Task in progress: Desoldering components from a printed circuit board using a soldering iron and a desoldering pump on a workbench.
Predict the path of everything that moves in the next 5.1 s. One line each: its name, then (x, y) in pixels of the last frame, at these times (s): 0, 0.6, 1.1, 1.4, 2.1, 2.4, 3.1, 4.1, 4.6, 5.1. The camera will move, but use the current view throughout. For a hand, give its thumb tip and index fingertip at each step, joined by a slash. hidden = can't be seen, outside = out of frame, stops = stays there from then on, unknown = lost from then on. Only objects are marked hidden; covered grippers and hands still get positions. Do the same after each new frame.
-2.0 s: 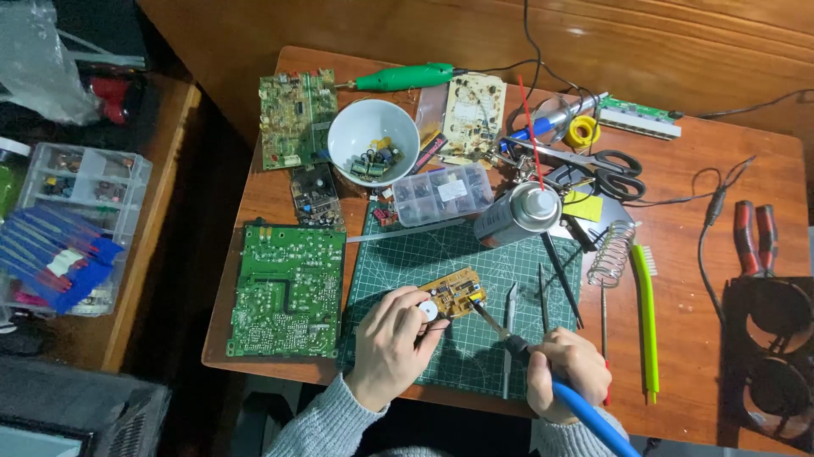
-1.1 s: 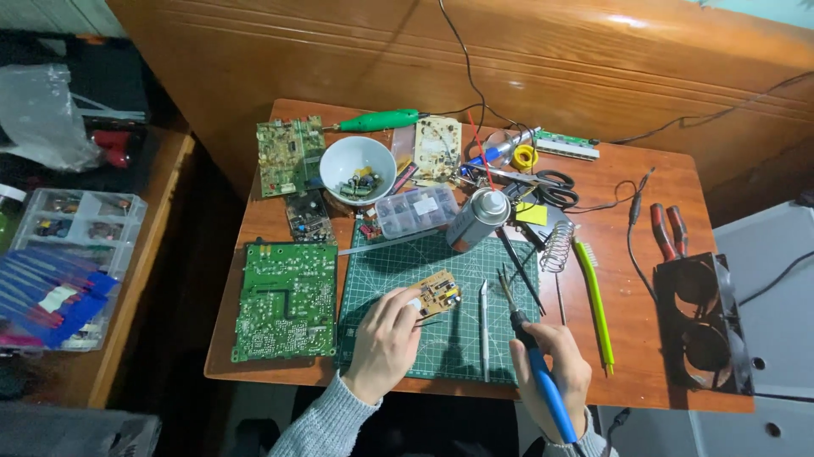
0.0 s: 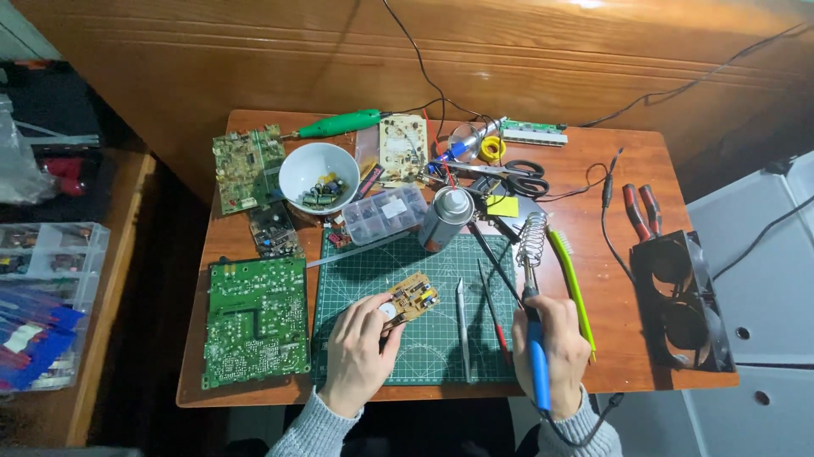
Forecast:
blue-handled soldering iron: (535, 340) (539, 285) (546, 286) stops
small brown circuit board with white disc: (410, 300) (410, 297) (408, 297) (393, 277) stops
silver craft knife: (463, 330) (463, 330) (463, 330) (463, 330) (463, 319) (458, 317) (482, 323) (486, 385) (465, 389) (465, 388)
translucent glue stick: (359, 250) (359, 250) (359, 250) (359, 250) (359, 250) (366, 253) (401, 341) (349, 370) stops
left hand: (401, 324)/(387, 317) (400, 323)/(388, 312) (391, 320)/(384, 310) (376, 295)/(369, 281) (362, 292)/(354, 284) (339, 270)/(348, 257) (374, 361)/(383, 348) (423, 337)/(419, 343) (429, 334)/(419, 343) (427, 340)/(421, 345)
right hand: (520, 311)/(530, 301) (526, 278)/(545, 260) (510, 310)/(526, 295) (460, 328)/(465, 312) (461, 325)/(463, 305) (454, 326)/(462, 307) (473, 319)/(479, 316) (459, 349)/(456, 350) (435, 359)/(444, 360) (442, 355)/(450, 359)

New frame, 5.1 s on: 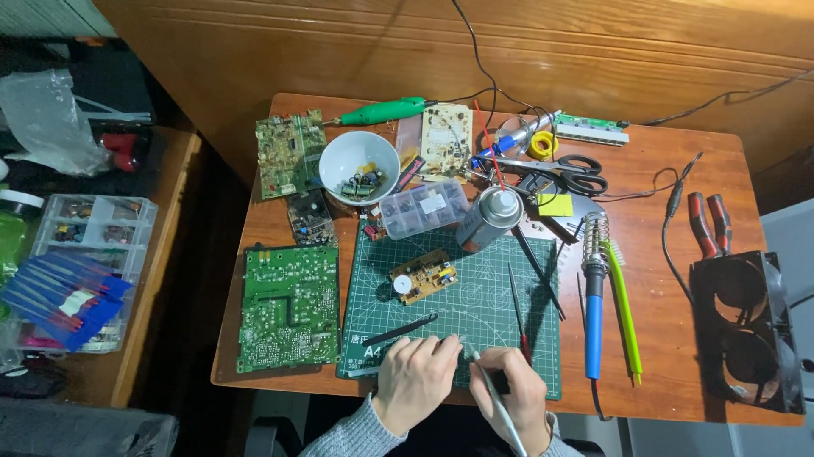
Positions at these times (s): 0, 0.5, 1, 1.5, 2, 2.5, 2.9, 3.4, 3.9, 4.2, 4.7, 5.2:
silver craft knife: (496, 400) (491, 401) (493, 400) (495, 395) (485, 391) (498, 406) (502, 406) (498, 401) (506, 419) (508, 412) (489, 402) (489, 402)
right hand: (475, 364)/(483, 369) (472, 363)/(478, 374) (473, 364)/(479, 375) (472, 359)/(481, 376) (465, 350)/(473, 368) (480, 362)/(482, 379) (478, 359)/(487, 369) (481, 363)/(486, 368) (482, 383)/(490, 387) (484, 374)/(486, 368) (469, 367)/(480, 383) (471, 368)/(480, 382)

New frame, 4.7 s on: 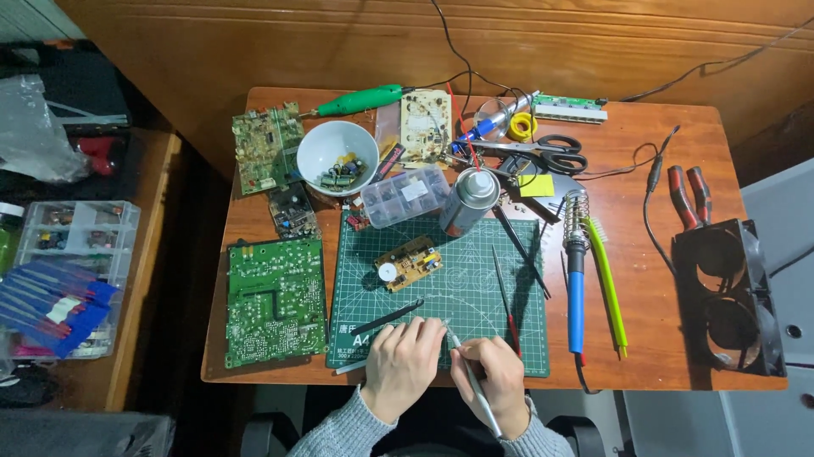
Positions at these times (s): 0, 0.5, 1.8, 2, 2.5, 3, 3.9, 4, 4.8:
silver craft knife: (473, 381) (474, 381) (482, 376) (477, 362) (467, 354) (473, 354) (477, 374) stops
left hand: (445, 327)/(433, 337) (442, 326)/(434, 341) (442, 327)/(434, 337) (443, 328)/(435, 337) (441, 327)/(435, 333) (445, 311)/(446, 309) (436, 325)/(433, 322) (437, 324)/(433, 325) (436, 322)/(431, 331)
right hand: (456, 349)/(466, 364) (458, 350)/(466, 363) (461, 340)/(470, 347) (460, 337)/(465, 333) (462, 333)/(449, 322) (464, 334)/(453, 319) (455, 345)/(466, 359) stops

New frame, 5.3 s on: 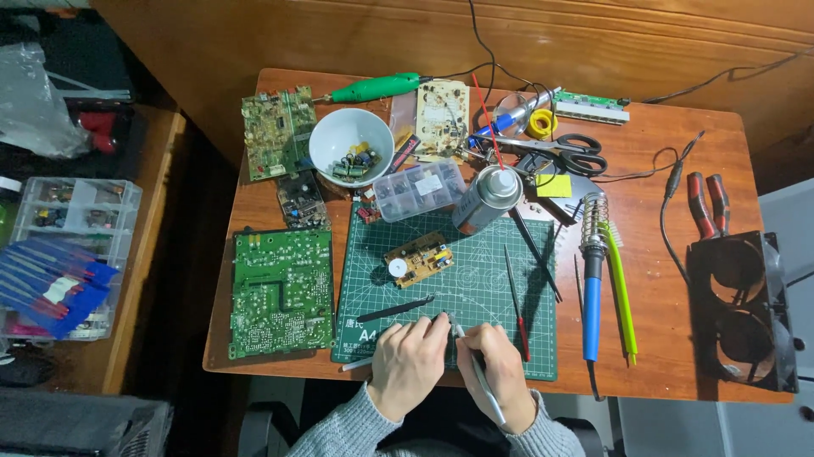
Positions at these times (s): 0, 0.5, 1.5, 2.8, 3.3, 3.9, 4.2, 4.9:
silver craft knife: (480, 374) (470, 366) (480, 369) (477, 367) (478, 363) (480, 362) (489, 367) (504, 362)
right hand: (463, 341)/(469, 355) (455, 335)/(461, 347) (465, 338)/(470, 347) (470, 342)/(453, 337) (468, 340)/(455, 330) (465, 341)/(460, 323) (468, 342)/(470, 340) (480, 336)/(483, 338)

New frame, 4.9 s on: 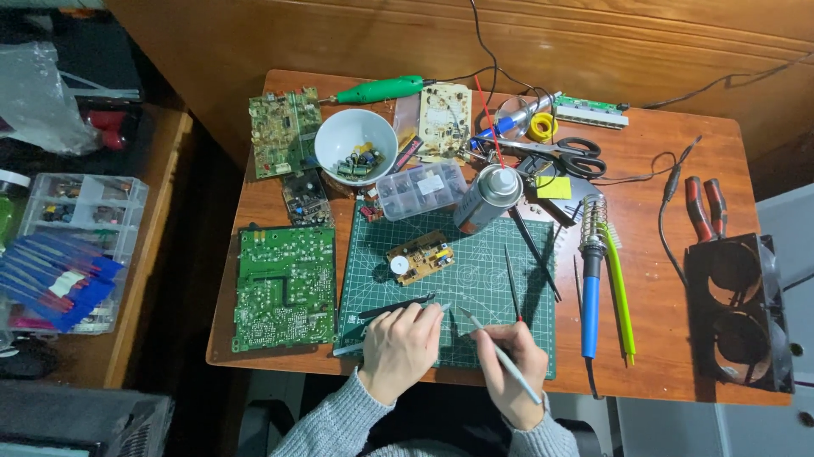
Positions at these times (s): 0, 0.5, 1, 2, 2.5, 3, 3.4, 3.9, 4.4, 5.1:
silver craft knife: (504, 358) (498, 353) (496, 350) (497, 354) (497, 354) (498, 355) (499, 356) (490, 361) (486, 370) (479, 366)
left hand: (439, 313)/(438, 313) (439, 312)/(439, 310) (439, 314)/(439, 310) (442, 316)/(440, 311) (439, 315)/(439, 312) (440, 314)/(439, 311) (438, 314)/(438, 313) (440, 314)/(437, 314) (436, 314)/(432, 332) (440, 313)/(436, 324)
right hand: (480, 332)/(484, 335) (473, 327)/(483, 339) (473, 326)/(481, 336) (471, 326)/(480, 340) (471, 326)/(480, 338) (472, 325)/(479, 337) (470, 326)/(479, 339) (471, 328)/(485, 352) (476, 331)/(483, 363) (465, 331)/(475, 356)

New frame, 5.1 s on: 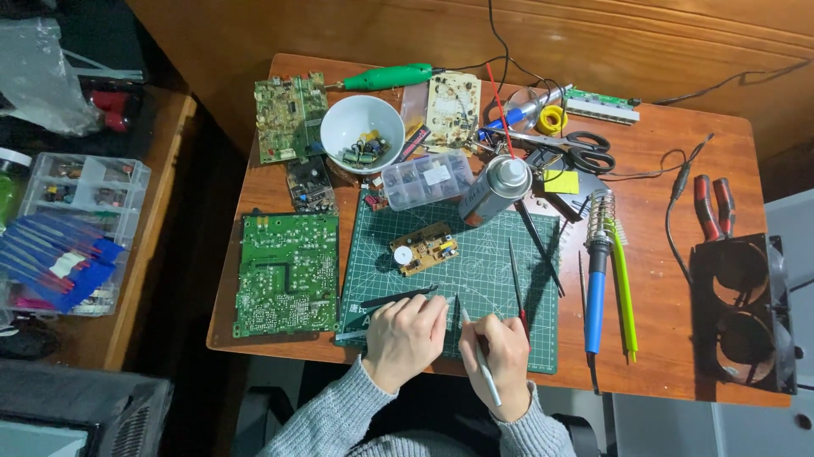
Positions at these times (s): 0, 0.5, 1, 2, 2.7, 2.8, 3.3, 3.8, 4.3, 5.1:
silver craft knife: (481, 358) (481, 362) (489, 363) (490, 359) (487, 359) (488, 359) (500, 352) (500, 353) (504, 354) (506, 350)
right hand: (468, 322)/(477, 348) (472, 327)/(479, 351) (472, 330)/(481, 347) (475, 329)/(482, 342) (471, 329)/(477, 339) (473, 327)/(479, 342) (478, 319)/(483, 332) (478, 320)/(484, 332) (484, 319)/(478, 317) (478, 315)/(484, 329)

